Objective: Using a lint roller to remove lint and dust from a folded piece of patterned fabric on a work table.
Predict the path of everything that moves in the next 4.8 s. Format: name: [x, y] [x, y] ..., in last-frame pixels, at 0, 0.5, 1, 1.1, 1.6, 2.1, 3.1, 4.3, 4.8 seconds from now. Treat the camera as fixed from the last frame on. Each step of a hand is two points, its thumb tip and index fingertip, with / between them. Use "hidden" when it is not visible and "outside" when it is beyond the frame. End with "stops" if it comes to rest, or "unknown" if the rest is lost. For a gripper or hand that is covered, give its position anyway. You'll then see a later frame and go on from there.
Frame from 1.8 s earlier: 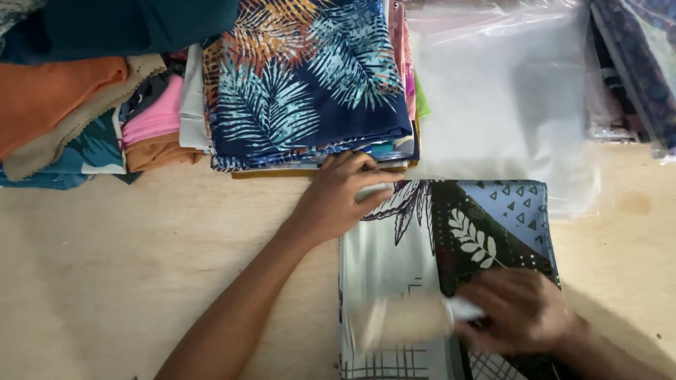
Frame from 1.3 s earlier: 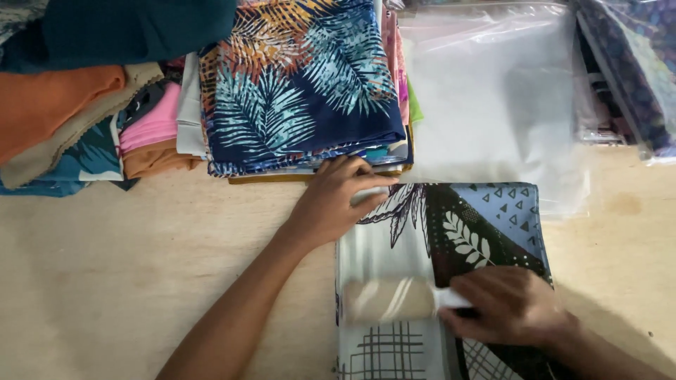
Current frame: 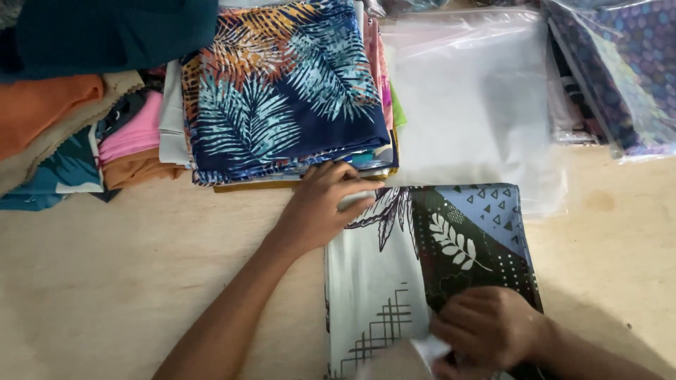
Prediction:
lint roller with white handle: [410, 361] [418, 356] [400, 307] [396, 291] [393, 326] [397, 346] [396, 227] [416, 195] [411, 243]
left hand: [371, 199]/[381, 184] [371, 199]/[383, 183] [371, 199]/[382, 184] [372, 199]/[381, 184] [371, 199]/[382, 184] [372, 201]/[384, 185] outside outside outside
right hand: [427, 358]/[431, 324] [434, 353]/[439, 327] [431, 315]/[440, 292] [426, 304]/[442, 288] [425, 332]/[434, 312] [433, 333]/[434, 311] [438, 241]/[432, 213] [455, 215]/[459, 195] [446, 234]/[457, 215]

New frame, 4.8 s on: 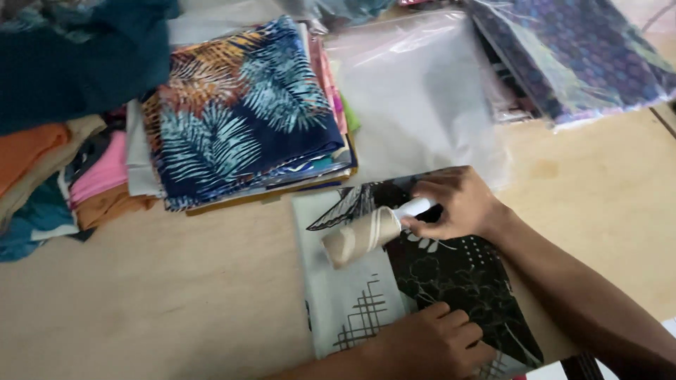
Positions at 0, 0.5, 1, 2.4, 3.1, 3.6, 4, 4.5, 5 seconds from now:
lint roller with white handle: [374, 230] [367, 190] [379, 219] [360, 185] [356, 177] [383, 241] [375, 239] [360, 209] [357, 198]
left hand: [492, 368]/[477, 356] [488, 357]/[485, 351] [476, 346]/[469, 348] [474, 347]/[473, 352] [476, 360]/[477, 355] [476, 351]/[474, 353] [485, 351]/[472, 353] [487, 354]/[472, 352] [487, 359]/[475, 353]
right hand: [402, 216]/[411, 199] [404, 199]/[409, 187] [408, 208]/[413, 193] [397, 194]/[407, 183] [393, 197]/[404, 181] [409, 225]/[415, 208] [402, 223]/[409, 207] [394, 209]/[404, 197] [393, 203]/[399, 189]

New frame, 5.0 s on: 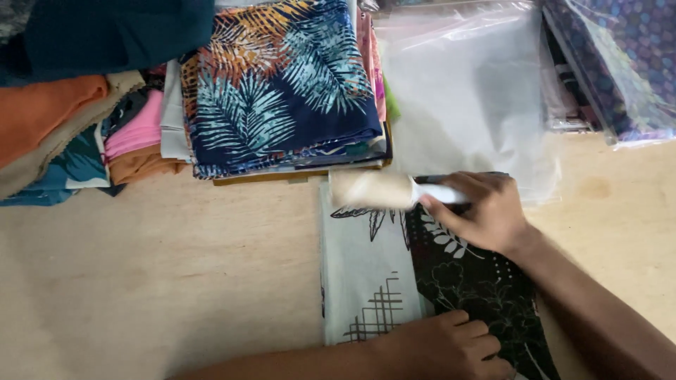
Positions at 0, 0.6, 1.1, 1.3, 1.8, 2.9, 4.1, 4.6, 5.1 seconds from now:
lint roller with white handle: [389, 191] [397, 230] [390, 182] [402, 237] [389, 191] [389, 202] [389, 194] [407, 237] [392, 205]
left hand: [504, 378]/[491, 368] [495, 364]/[490, 362] [494, 378]/[495, 367] [492, 372]/[493, 365] [502, 368]/[494, 366] [497, 371]/[493, 367] [496, 379]/[496, 368] [491, 372]/[495, 367] [498, 371]/[495, 366]
right hand: [427, 202]/[435, 187] [430, 222]/[442, 204] [427, 200]/[435, 184] [435, 227]/[441, 209] [428, 204]/[436, 188] [425, 206]/[438, 193] [426, 206]/[436, 189] [435, 222]/[447, 207] [427, 210]/[442, 199]

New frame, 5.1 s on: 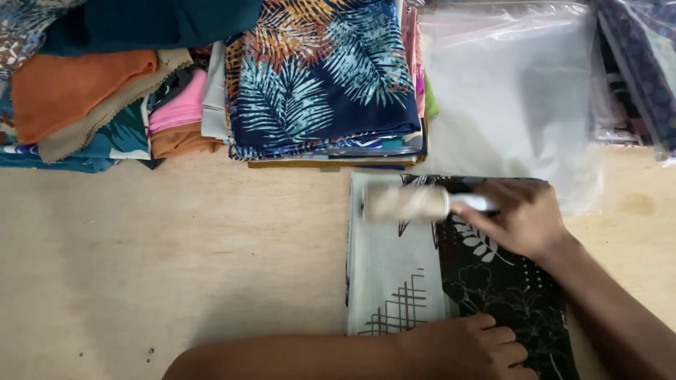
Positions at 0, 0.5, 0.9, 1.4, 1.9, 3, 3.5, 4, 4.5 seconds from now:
lint roller with white handle: [423, 204] [433, 190] [428, 202] [428, 235] [428, 194] [420, 197] [429, 197] [428, 229] [421, 201]
right hand: [460, 211]/[475, 202] [472, 201]/[482, 190] [468, 210]/[475, 194] [468, 226]/[477, 211] [466, 210]/[479, 190] [458, 212]/[470, 200] [464, 212]/[479, 193] [465, 228]/[476, 210] [459, 211]/[475, 198]

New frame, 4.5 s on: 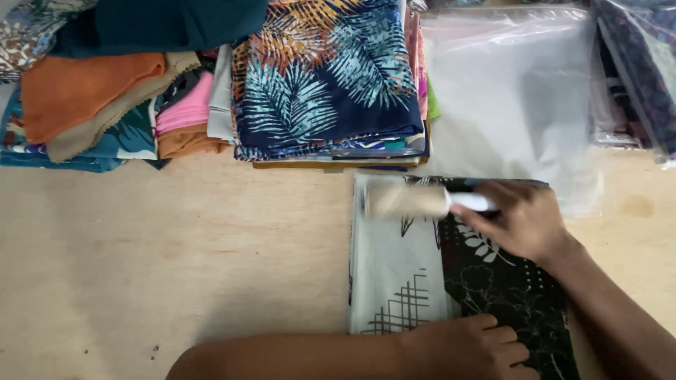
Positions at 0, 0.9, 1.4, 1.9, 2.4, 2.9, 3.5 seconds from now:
lint roller with white handle: [423, 202] [422, 201] [428, 230] [423, 218] [425, 192] [429, 221] [427, 191]
left hand: outside/[521, 376] outside/[517, 374] [515, 374]/[518, 370] [515, 377]/[515, 371] [519, 379]/[515, 372] stops
right hand: [460, 212]/[475, 199] [458, 214]/[474, 202] [463, 229]/[475, 213] [456, 223]/[472, 208] [461, 210]/[470, 194] [464, 225]/[477, 209] [459, 208]/[474, 192]

